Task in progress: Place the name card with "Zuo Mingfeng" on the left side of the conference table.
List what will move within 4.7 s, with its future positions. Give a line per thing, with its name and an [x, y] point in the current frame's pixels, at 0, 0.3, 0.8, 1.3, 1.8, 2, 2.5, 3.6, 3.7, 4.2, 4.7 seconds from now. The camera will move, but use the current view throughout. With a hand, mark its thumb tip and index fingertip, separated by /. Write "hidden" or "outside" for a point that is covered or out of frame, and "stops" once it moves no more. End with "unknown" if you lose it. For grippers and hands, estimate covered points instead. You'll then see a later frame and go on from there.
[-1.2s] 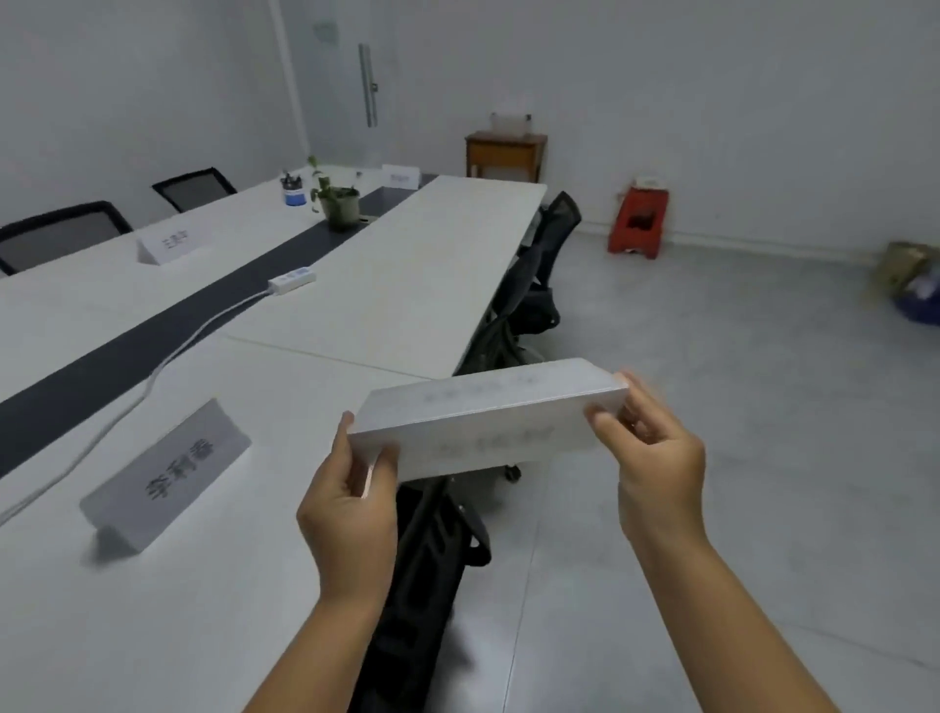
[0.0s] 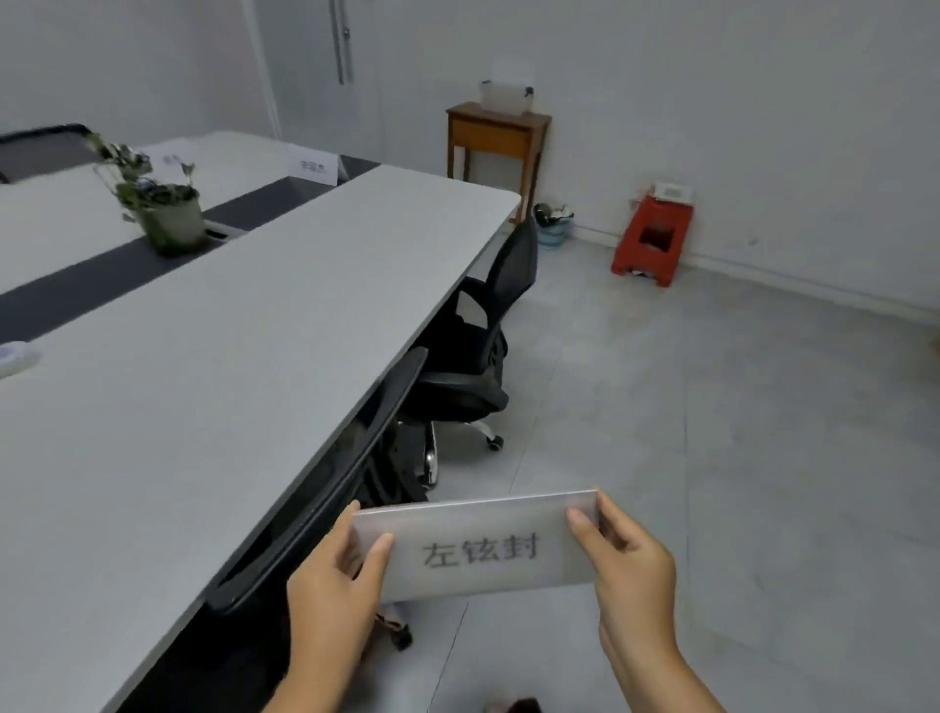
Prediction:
white tent name card reading 左铉封 (Zuo Mingfeng): [477, 547] [300, 453] outside outside outside [107, 393] [141, 410] [160, 391] [159, 391] [157, 390] [156, 375]
left hand: [386, 532]/[364, 490] [203, 477]/[153, 461] outside outside outside outside [38, 421]/[16, 414] [59, 404]/[43, 394] [59, 404]/[43, 395] [60, 406]/[44, 398] [9, 528]/outside
right hand: [563, 504]/[584, 474] [349, 365]/[353, 336] outside outside outside [108, 330]/[118, 313] [149, 355]/[168, 335] [171, 342]/[179, 318] [171, 341]/[177, 316] [172, 340]/[178, 314] [127, 424]/[124, 408]

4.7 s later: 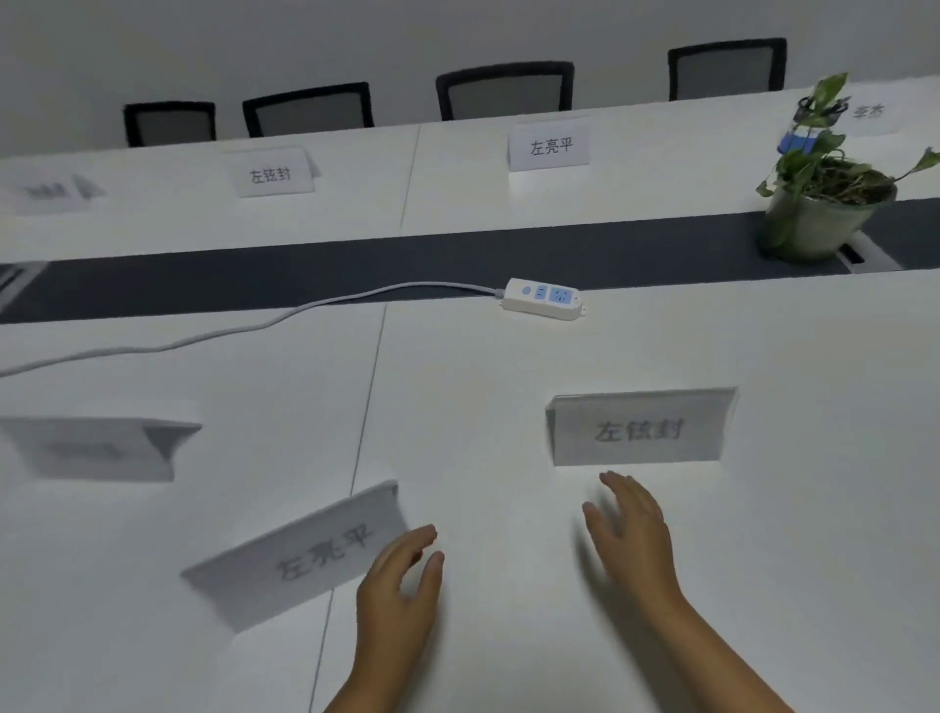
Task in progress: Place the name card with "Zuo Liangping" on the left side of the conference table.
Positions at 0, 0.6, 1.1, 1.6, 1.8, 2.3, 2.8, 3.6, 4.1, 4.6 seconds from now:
white tent name card reading 左亮平 (Zuo Liangping): [305, 557] [371, 536] [583, 542] outside outside outside outside outside [928, 463] [852, 441]
left hand: [440, 557]/[447, 534] [211, 592]/[195, 575] [476, 601]/[459, 550] unknown
right hand: [586, 505]/[596, 472] [361, 522]/[383, 480] outside/[806, 656] unknown

